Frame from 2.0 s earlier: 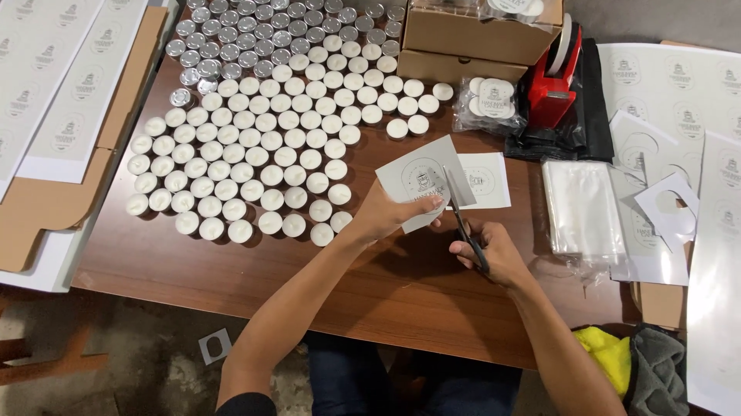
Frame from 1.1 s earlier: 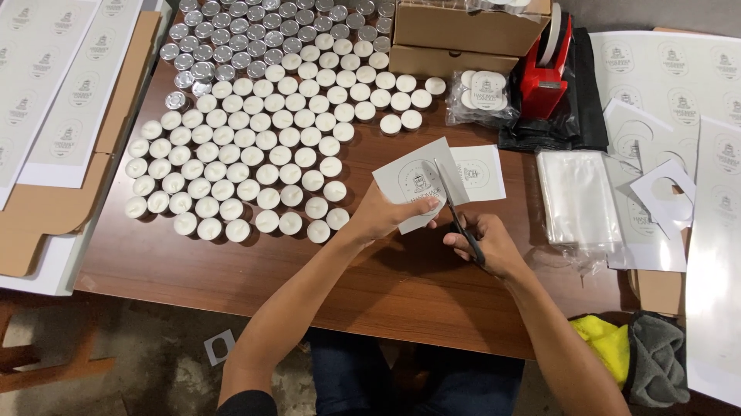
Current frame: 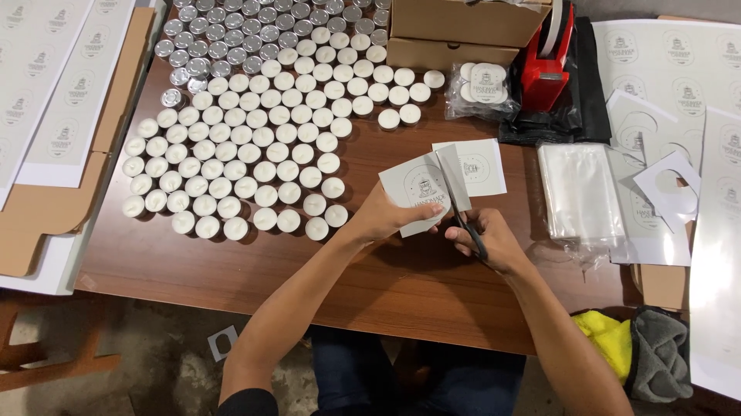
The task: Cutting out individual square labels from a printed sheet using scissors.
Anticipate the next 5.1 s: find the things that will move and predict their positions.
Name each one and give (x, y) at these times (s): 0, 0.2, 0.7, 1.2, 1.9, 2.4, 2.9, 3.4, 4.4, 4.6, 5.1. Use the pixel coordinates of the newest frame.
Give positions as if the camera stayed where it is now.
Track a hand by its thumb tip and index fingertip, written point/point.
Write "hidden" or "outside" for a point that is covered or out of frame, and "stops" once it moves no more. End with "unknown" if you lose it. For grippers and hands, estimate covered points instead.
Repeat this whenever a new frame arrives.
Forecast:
printed paper label: (424, 190) (422, 190) (420, 191) (416, 195) (412, 199) (429, 177) (426, 177) (426, 178) (425, 185) stops
left hand: (440, 209)/(437, 184) (439, 211)/(435, 183) (433, 216)/(434, 186) (425, 214)/(427, 189) (421, 224)/(426, 198) (445, 188)/(437, 193) (440, 195)/(438, 194) (439, 196)/(436, 192) (436, 202)/(434, 200) (434, 206)/(432, 204) (427, 211)/(424, 206)
right hand: (436, 229)/(459, 239) (441, 233)/(463, 240) (444, 236)/(465, 239) (444, 239)/(468, 244) (443, 243)/(467, 245) (434, 223)/(459, 236) (447, 227)/(470, 236) (448, 230)/(472, 238) (455, 236)/(477, 238) (455, 238)/(478, 239) (453, 243)/(479, 243)

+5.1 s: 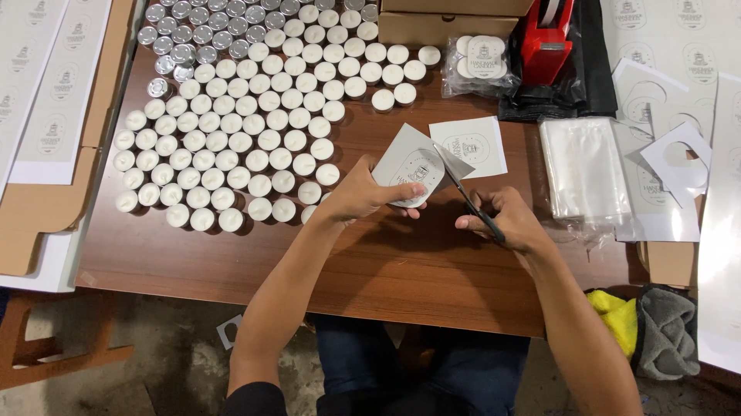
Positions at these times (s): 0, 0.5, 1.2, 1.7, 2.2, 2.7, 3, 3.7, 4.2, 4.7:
printed paper label: (418, 171) (421, 155) (408, 157) (409, 158) (408, 160) (406, 163) (405, 165) (404, 167) (402, 170) (400, 175)
left hand: (424, 194)/(421, 190) (395, 150)/(420, 149) (429, 165)/(424, 159) (433, 169)/(429, 163) (432, 169)/(430, 164) (430, 173)/(429, 171) (430, 176)/(426, 175) (427, 180)/(425, 175) (426, 185)/(423, 178) (423, 192)/(420, 187)
right hand: (453, 226)/(480, 226) (446, 213)/(469, 219) (440, 218)/(463, 224) (443, 218)/(467, 223) (444, 218)/(468, 222) (445, 220)/(469, 224) (444, 221)/(468, 225) (445, 223)/(470, 224) (446, 227)/(471, 225) (446, 231)/(471, 230)

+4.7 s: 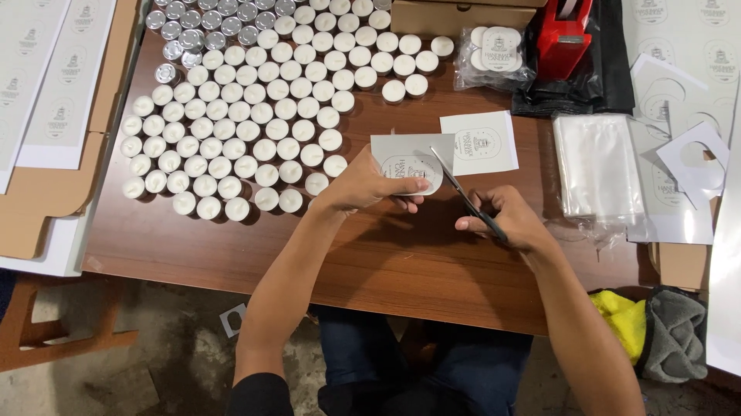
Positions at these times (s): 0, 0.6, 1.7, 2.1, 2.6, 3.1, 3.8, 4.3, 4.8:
printed paper label: (410, 169) (416, 161) (413, 158) (412, 159) (410, 162) (406, 163) (414, 148) stops
left hand: (433, 186)/(430, 181) (432, 174)/(431, 164) (442, 164)/(437, 165) (442, 167)/(437, 168) (438, 172)/(435, 173) (431, 178)/(427, 178) (443, 154)/(439, 165) (439, 158)/(434, 168) (438, 163)/(433, 175)

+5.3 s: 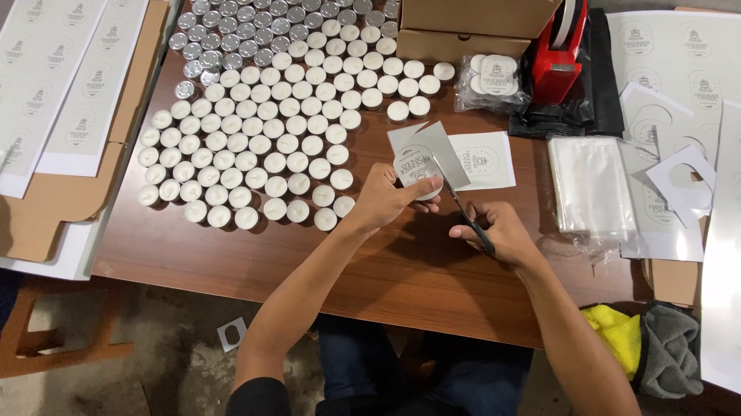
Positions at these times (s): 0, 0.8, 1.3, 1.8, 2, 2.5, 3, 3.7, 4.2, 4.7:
printed paper label: (418, 170) (429, 170) (430, 171) (431, 174) (431, 174) (435, 179) (436, 183) (432, 186) (430, 190) (429, 192)
left hand: (442, 182)/(437, 191) (434, 166)/(436, 175) (446, 174)/(446, 183) (443, 175)/(444, 184) (444, 174)/(444, 183) (448, 182)/(448, 190) (450, 185)/(449, 195) (438, 174)/(441, 194) (444, 181)/(441, 197) (444, 186)/(441, 204)

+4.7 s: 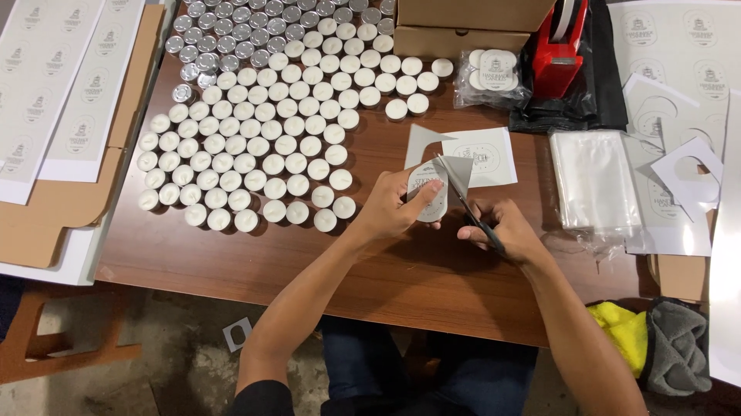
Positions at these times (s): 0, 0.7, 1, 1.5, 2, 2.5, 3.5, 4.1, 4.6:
printed paper label: (427, 192) (422, 195) (419, 195) (418, 194) (421, 189) (420, 186) (418, 191) (411, 192) (407, 192)
left hand: (442, 185)/(440, 203) (436, 188)/(435, 205) (433, 191)/(430, 207) (431, 191)/(429, 205) (431, 184)/(430, 197) (439, 171)/(438, 193) (436, 182)/(434, 201) (430, 187)/(422, 207) (426, 190)/(418, 208)

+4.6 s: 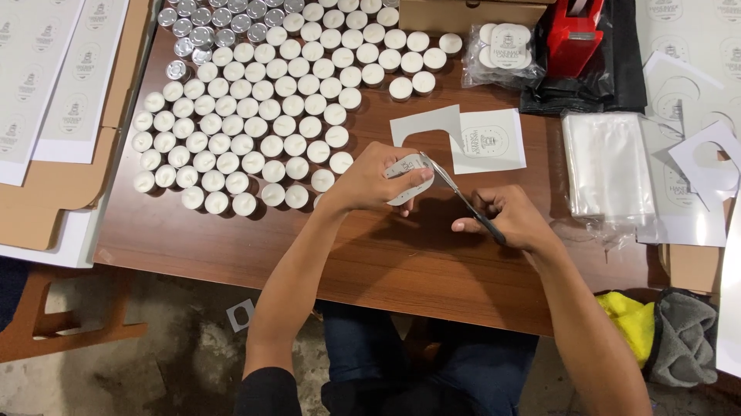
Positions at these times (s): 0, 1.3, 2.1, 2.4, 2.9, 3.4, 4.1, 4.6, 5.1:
black-handled scissors: (464, 200) (490, 167) (470, 180) (469, 181) (469, 183) stops
printed paper label: (409, 177) (442, 168) (434, 165) stops
paper offcut with curved cutout: (432, 124) (430, 202) stops
left hand: (429, 175)/(420, 193) (458, 165)/(452, 176) (442, 161)/(442, 176) (442, 161)/(441, 176) (442, 163)/(439, 176) stops
right hand: (454, 224)/(482, 225) (464, 190)/(484, 195) (456, 207)/(478, 210) (456, 209)/(476, 212) (457, 210)/(479, 213) (456, 214)/(477, 216) stops

